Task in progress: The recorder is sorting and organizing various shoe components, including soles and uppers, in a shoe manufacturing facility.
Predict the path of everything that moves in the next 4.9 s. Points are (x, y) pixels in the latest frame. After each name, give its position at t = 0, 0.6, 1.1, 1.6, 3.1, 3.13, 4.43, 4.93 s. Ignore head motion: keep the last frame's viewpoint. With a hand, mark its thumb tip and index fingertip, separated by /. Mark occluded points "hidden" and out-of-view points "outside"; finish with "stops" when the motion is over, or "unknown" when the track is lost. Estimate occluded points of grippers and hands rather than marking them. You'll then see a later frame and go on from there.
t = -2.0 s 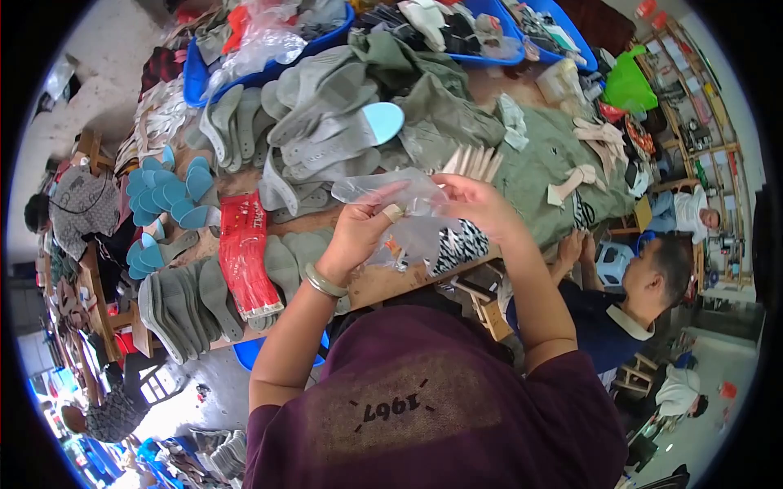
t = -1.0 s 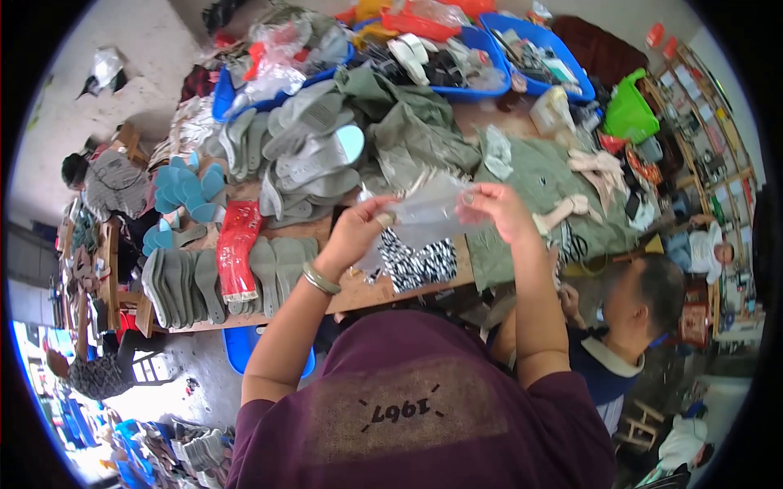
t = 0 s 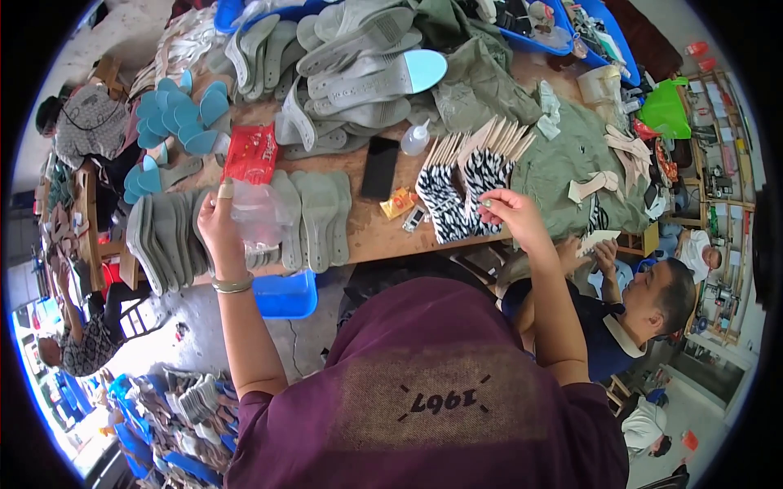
small clear plastic bag: (259, 214) (257, 121) outside outside hidden hidden hidden hidden
large translucent white plastic bag: hidden outside outside outside outside outside outside (368, 1)
left hand: (221, 186)/(227, 194) (266, 80)/(253, 74) outside outside outside outside outside outside
right hand: (490, 202)/(480, 200) (439, 110)/(429, 104) outside outside outside outside outside outside

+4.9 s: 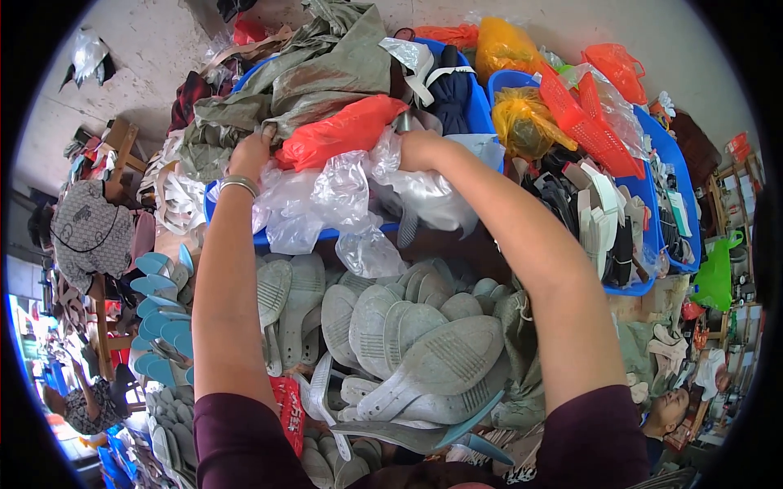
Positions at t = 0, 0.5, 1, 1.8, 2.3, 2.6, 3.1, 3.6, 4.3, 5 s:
small clear plastic bag: hidden hidden hidden (266, 149) (259, 145) (259, 146) (235, 172) hidden hidden hidden
green woven sack: (306, 79) (310, 76) (316, 68) (289, 76) stops
large red plastic bag: (340, 132) (340, 126) (285, 141) (318, 137) (317, 137) (313, 130) (289, 113) (295, 100) stops
large translucent white plastic bag: (428, 189) (427, 197) (378, 193) (394, 246) (389, 243) (389, 243) (389, 243) (389, 243) (389, 243) (403, 269)
crumpled clear plastic bags: (324, 202) (324, 202) (289, 211) (298, 209) (298, 209) (298, 209) (298, 209) (298, 209) (298, 209) (295, 220)
thin clear plastic bag: hidden hidden hidden hidden (355, 153) (333, 144) (334, 116) (331, 107) stops
pale blue-grey bag: (477, 149) (477, 149) (477, 149) (477, 149) (456, 147) (440, 143) (440, 143) (459, 146) (415, 153) (415, 153)
left hand: (272, 124)/(261, 140) (267, 125)/(256, 144) (249, 112)/(255, 110) (257, 149)/(264, 149) (265, 148)/(263, 140) (257, 143)/(262, 135) (302, 137)/(286, 118) (289, 108)/(279, 104) (290, 111)/(276, 105) (289, 104)/(280, 102)
right hand: (394, 172)/(399, 152) (384, 136)/(393, 111) (313, 175)/(312, 169) (367, 176)/(367, 152) (370, 159)/(368, 152) (338, 129)/(331, 124) (336, 103)/(334, 100) (388, 202)/(380, 190) (380, 188)/(372, 182) (320, 218)/(312, 209)

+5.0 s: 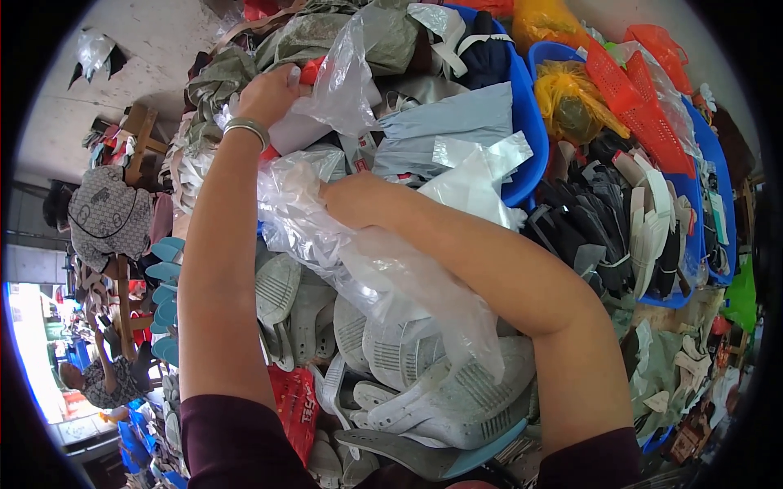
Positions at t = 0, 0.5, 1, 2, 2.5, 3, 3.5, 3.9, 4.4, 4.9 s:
large red plastic bag: (310, 72) (323, 76) (324, 79) (314, 82) (299, 96) hidden hidden hidden hidden hidden
large translucent white plastic bag: (428, 269) (442, 252) stops
thin clear plastic bag: (346, 79) (356, 91) (364, 94) (388, 85) (356, 114) stops
folded navy umbrella: (485, 51) (485, 45) (476, 51) (410, 52) (386, 56) (344, 88) stops
yellow-green plastic bag: hidden hidden hidden (486, 110) (486, 110) (486, 110) (488, 81) (492, 119) (501, 104) (501, 104)
left hand: (302, 79)/(293, 78) (307, 82)/(298, 83) (310, 88)/(298, 84) (306, 88)/(295, 86) (298, 102)/(291, 91) (268, 110)/(268, 94) (276, 111)/(274, 91) (282, 113)/(279, 88) (283, 108)/(283, 86) (297, 127)/(297, 108)
right hand: (339, 204)/(330, 193) (475, 59)/(499, 49) (452, 90)/(489, 85) (427, 65)/(452, 80) (373, 86)/(380, 54) (437, 83)/(435, 86) (466, 109)/(467, 110) (492, 78)/(489, 79) (464, 128)/(465, 128) (523, 311)/(507, 282)

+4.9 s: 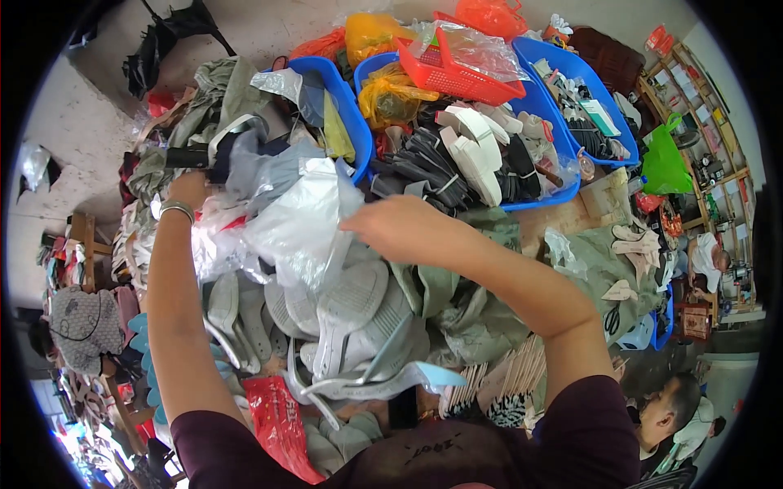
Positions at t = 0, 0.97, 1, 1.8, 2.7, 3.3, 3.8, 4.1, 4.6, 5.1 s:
small clear plastic bag: hidden (390, 484) (397, 488) outside outside outside (343, 459) (387, 429) (479, 411) (478, 423)
large translucent white plastic bag: (306, 222) (306, 222) (306, 222) (254, 165) (340, 162) (312, 193) stops
left hand: (211, 189)/(207, 176) (360, 463)/(377, 458) (377, 470)/(391, 464) outside/(403, 484) outside outside (299, 462)/(294, 431) (389, 450)/(397, 420) (477, 428)/(466, 407) (493, 432)/(493, 418)
right hand: (371, 238)/(352, 225) (385, 427)/(366, 413) (377, 419)/(357, 404) (264, 222)/(257, 195) (251, 208)/(256, 172) (275, 289)/(268, 262) (366, 462)/(356, 422) (424, 430)/(420, 410) (530, 400)/(528, 388) (486, 432)/(483, 421)

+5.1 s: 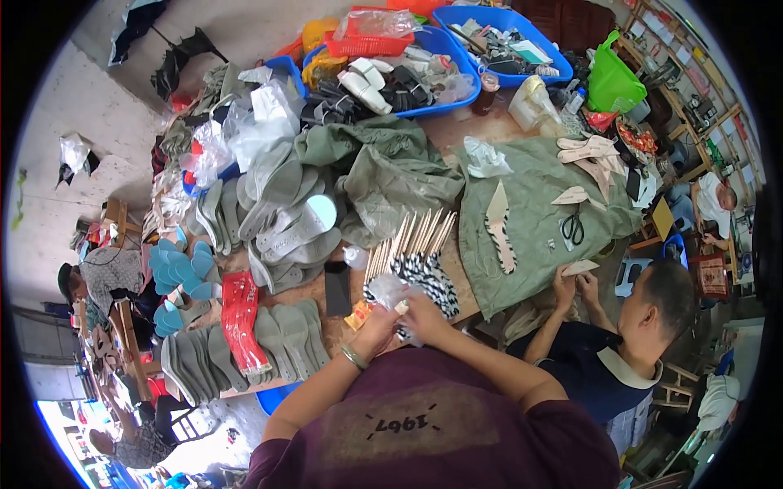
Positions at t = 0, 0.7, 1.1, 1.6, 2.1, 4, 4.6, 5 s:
small clear plastic bag: (389, 296) (344, 355) (322, 371) (323, 380) (262, 280) (278, 155) stops
red basket with clear plastic: (371, 33) (371, 33) (371, 33) (371, 33) (371, 33) (407, 33) stops
knotted yellow plastic bag: (323, 70) (323, 70) (323, 70) (323, 70) (323, 70) (323, 70) (320, 63) (346, 32)
left hand: (401, 304)/(404, 293) (344, 368)/(346, 363) (320, 387)/(333, 388) (319, 397)/(327, 394) (271, 285)/(272, 284) (275, 162)/(277, 156) stops
right hand: (405, 314)/(399, 299) (484, 401)/(485, 400) (473, 423)/(468, 421) (478, 430)/(473, 426) (478, 329)/(482, 326) (400, 55)/(407, 48) (337, 60)/(334, 56) (355, 20)/(354, 17)

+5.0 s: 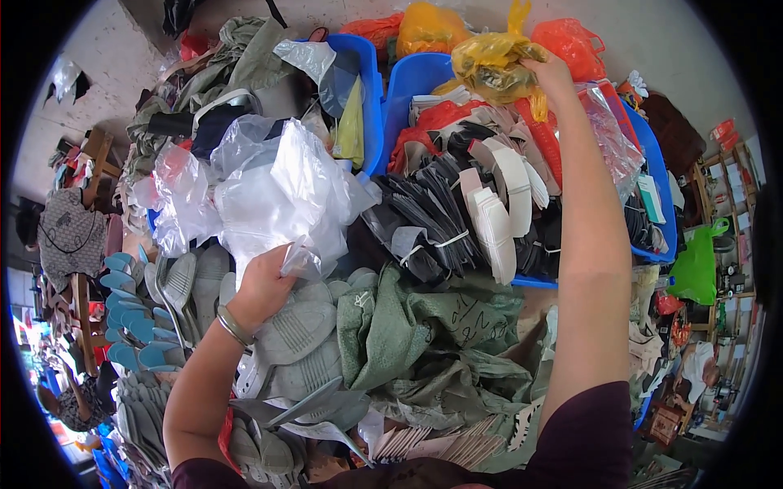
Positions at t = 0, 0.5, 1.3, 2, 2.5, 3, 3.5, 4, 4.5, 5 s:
small clear plastic bag: (303, 259) (303, 259) (302, 261) (303, 261) (305, 259) (322, 250) (278, 294) outside outside outside
large translucent white plastic bag: (291, 198) (292, 197) (294, 198) (290, 196) (292, 191) (274, 212) (275, 227) (261, 281) stops
knotted yellow plastic bag: (497, 66) (495, 66) (574, 82) stops
small red plastic bag: (431, 125) (431, 125) (431, 125) (439, 118) (477, 119) (463, 126) (463, 126) (463, 126) (463, 126) hidden
left hand: (296, 270)/(303, 253) (295, 270)/(303, 251) (296, 270)/(301, 251) (297, 269)/(304, 252) (297, 269)/(303, 253) (293, 272)/(297, 255) (237, 285)/(245, 262) outside outside outside
right hand: (519, 55)/(516, 45) (523, 46)/(517, 41) (516, 72)/(518, 59) (449, 142)/(451, 133) (482, 141)/(483, 135) (285, 219)/(280, 210) (331, 295)/(318, 270) (391, 399)/(368, 380) outside outside

